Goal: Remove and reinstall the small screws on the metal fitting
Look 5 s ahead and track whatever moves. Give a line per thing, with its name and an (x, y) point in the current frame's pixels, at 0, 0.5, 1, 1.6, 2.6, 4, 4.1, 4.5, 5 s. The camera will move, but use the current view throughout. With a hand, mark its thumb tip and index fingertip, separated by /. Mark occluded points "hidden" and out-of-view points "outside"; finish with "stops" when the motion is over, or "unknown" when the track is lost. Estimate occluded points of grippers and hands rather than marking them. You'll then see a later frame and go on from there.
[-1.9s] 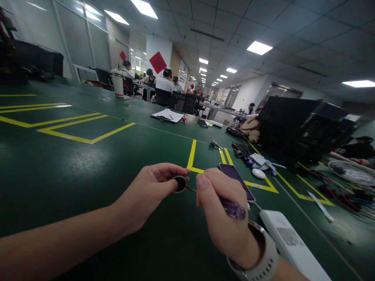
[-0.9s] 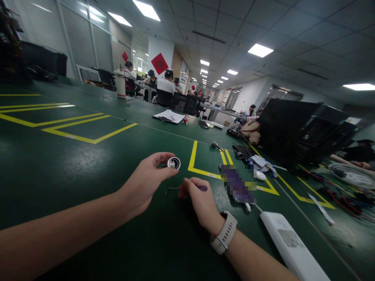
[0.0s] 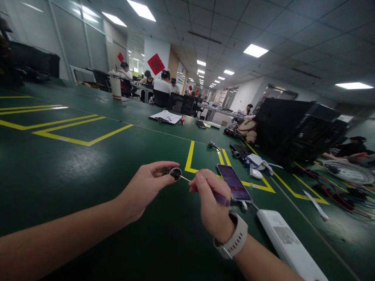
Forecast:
purple-handled screwdriver: (210, 193) (203, 208) (202, 212) (195, 217) (188, 192) (208, 187) (208, 188) (203, 191) (201, 195)
cylindrical metal fitting: (175, 174) (174, 178) (174, 178) (174, 175) (166, 163) (177, 177) (177, 176) (175, 179) (174, 178)
left hand: (181, 177)/(182, 165) (182, 178)/(183, 169) (180, 177)/(184, 169) (180, 174)/(183, 168) (172, 167)/(169, 157) (181, 178)/(182, 169) (181, 178)/(182, 169) (180, 177)/(182, 171) (179, 176)/(181, 171)
right hand: (199, 176)/(191, 191) (191, 189)/(184, 202) (190, 193)/(183, 204) (184, 197)/(182, 209) (184, 181)/(179, 192) (198, 170)/(189, 185) (198, 171)/(190, 186) (194, 175)/(187, 190) (190, 179)/(185, 194)

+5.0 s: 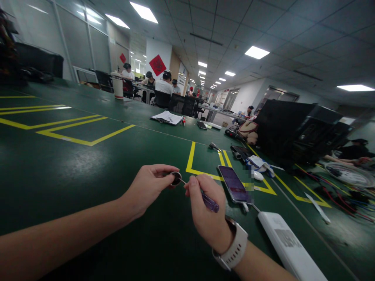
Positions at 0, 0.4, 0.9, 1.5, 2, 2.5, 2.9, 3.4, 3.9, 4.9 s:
purple-handled screwdriver: (202, 196) (199, 199) (201, 193) (196, 184) (181, 191) (183, 188) (180, 189) (185, 186) stops
cylindrical metal fitting: (175, 179) (174, 179) (176, 177) (164, 173) (161, 175) (160, 178) stops
left hand: (180, 177)/(183, 171) (180, 177)/(182, 172) (180, 178)/(181, 170) (170, 182)/(169, 172) (171, 180)/(163, 179) (171, 181)/(164, 181) (169, 179)/(164, 180) (171, 182)/(165, 182) stops
right hand: (191, 180)/(186, 195) (188, 184)/(185, 200) (193, 179)/(188, 194) (191, 173)/(190, 180) (178, 188)/(172, 190) (185, 184)/(178, 187) (181, 186)/(175, 190) (188, 183)/(182, 186) (186, 185)/(181, 189) (189, 185)/(183, 188)

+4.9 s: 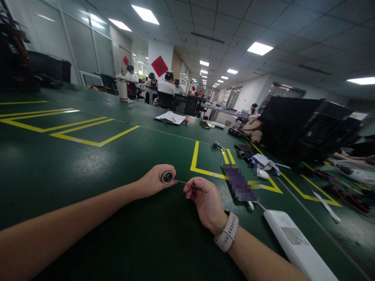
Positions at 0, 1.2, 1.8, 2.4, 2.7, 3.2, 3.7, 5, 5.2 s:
left hand: (177, 183)/(171, 182) (173, 177)/(169, 178) (174, 179)/(170, 180) (170, 182)/(170, 183) (171, 184)/(171, 185) (170, 185)/(171, 187) (170, 183)/(171, 185) (170, 181)/(171, 184) (169, 181)/(170, 182)
right hand: (194, 182)/(189, 185) (188, 183)/(182, 189) (188, 183)/(181, 188) (187, 185)/(181, 191) (192, 183)/(187, 187) (191, 186)/(185, 192) (191, 185)/(184, 191) (193, 183)/(188, 187) (192, 184)/(188, 188)

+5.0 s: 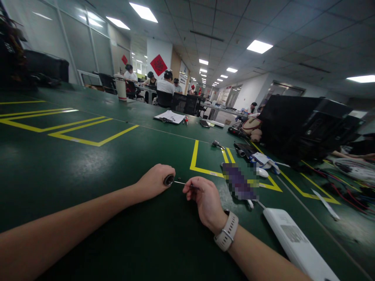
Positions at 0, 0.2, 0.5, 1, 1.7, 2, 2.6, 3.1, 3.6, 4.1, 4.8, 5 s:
right hand: (192, 182)/(187, 187) (192, 184)/(187, 187) (193, 182)/(188, 186) (195, 182)/(191, 185) (187, 182)/(181, 187) (184, 183)/(177, 189) (187, 182)/(180, 188) (194, 182)/(189, 185) stops

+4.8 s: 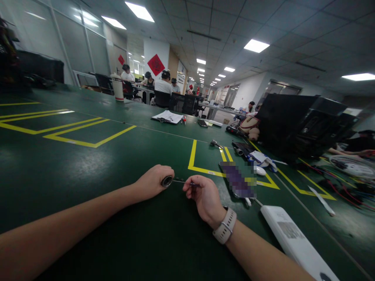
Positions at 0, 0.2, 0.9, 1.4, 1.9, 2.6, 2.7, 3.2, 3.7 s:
purple-handled screwdriver: (189, 183) (187, 184) (191, 183) (193, 184) (209, 177) (207, 175) (208, 176) (205, 177) (198, 176)
cylindrical metal fitting: (166, 181) (167, 181) (167, 179) (166, 177) (168, 180) (169, 169) (167, 164) hidden hidden
left hand: (168, 182)/(169, 184) (169, 181)/(169, 184) (170, 179)/(169, 181) (172, 179)/(168, 180) (172, 186)/(174, 178) (186, 177)/(183, 180) (179, 172)/(175, 175) (148, 152)/(145, 154) (151, 151)/(146, 152)
right hand: (192, 181)/(188, 184) (190, 181)/(186, 185) (194, 179)/(190, 182) (197, 181)/(194, 184) (208, 172)/(206, 174) (208, 172)/(206, 173) (208, 171)/(205, 173) (206, 171)/(202, 173) (200, 172)/(195, 178)

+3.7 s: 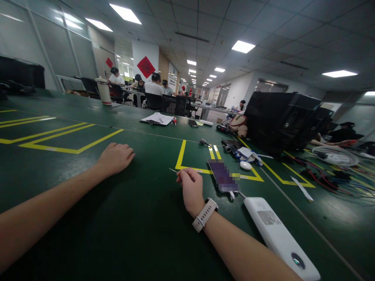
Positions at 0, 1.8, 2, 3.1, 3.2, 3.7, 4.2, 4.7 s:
purple-handled screwdriver: (180, 175) hidden (197, 220) (173, 184) (169, 188) (169, 194) (168, 187) (167, 188)
cylindrical metal fitting: (204, 142) (189, 155) (168, 168) (148, 180) (147, 179) (149, 188) stops
left hand: (135, 154)/(131, 155) (188, 159)/(191, 153) (170, 172)/(173, 166) (157, 184)/(151, 182) (157, 183)/(149, 183) (149, 187)/(150, 190) (152, 186)/(150, 189) (153, 186)/(150, 190)

